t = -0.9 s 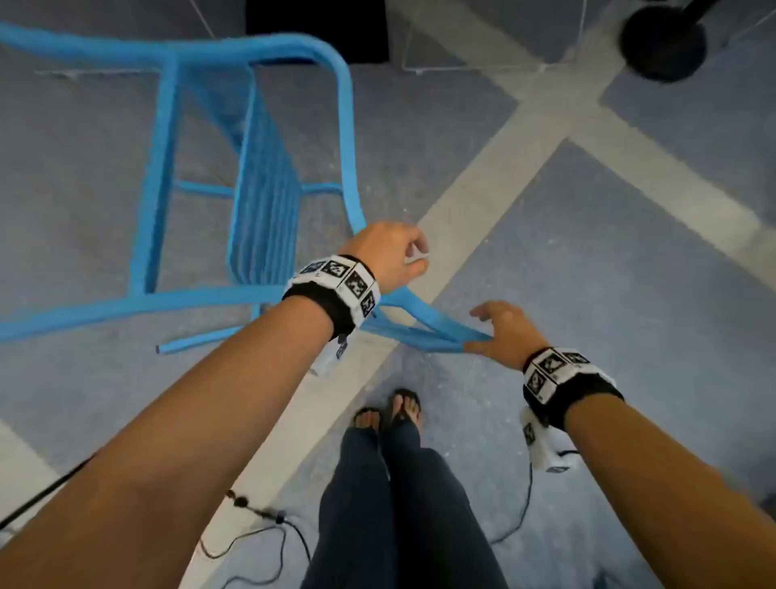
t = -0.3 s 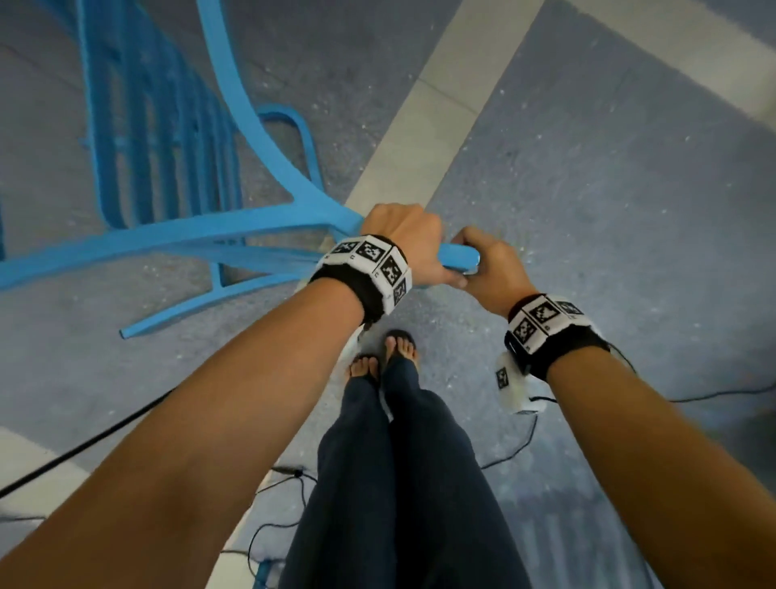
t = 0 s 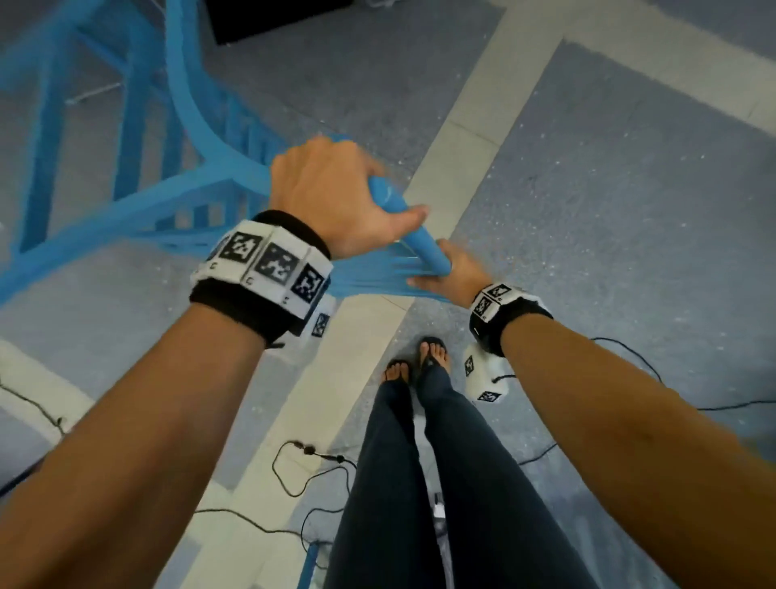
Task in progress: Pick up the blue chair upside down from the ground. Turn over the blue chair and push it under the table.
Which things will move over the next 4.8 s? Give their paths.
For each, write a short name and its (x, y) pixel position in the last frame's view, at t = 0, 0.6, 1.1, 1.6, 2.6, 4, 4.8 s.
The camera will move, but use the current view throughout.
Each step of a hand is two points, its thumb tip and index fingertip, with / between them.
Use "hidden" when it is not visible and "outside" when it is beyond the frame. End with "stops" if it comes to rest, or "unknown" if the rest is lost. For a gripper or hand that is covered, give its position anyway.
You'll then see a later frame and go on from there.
blue slatted metal chair: (224, 188) (198, 260) (169, 282) (196, 292) (154, 25) outside outside
right hand: (408, 280)/(424, 263) (397, 201)/(417, 159) (254, 340)/(281, 310) (265, 381)/(300, 356) outside/(261, 42) outside outside

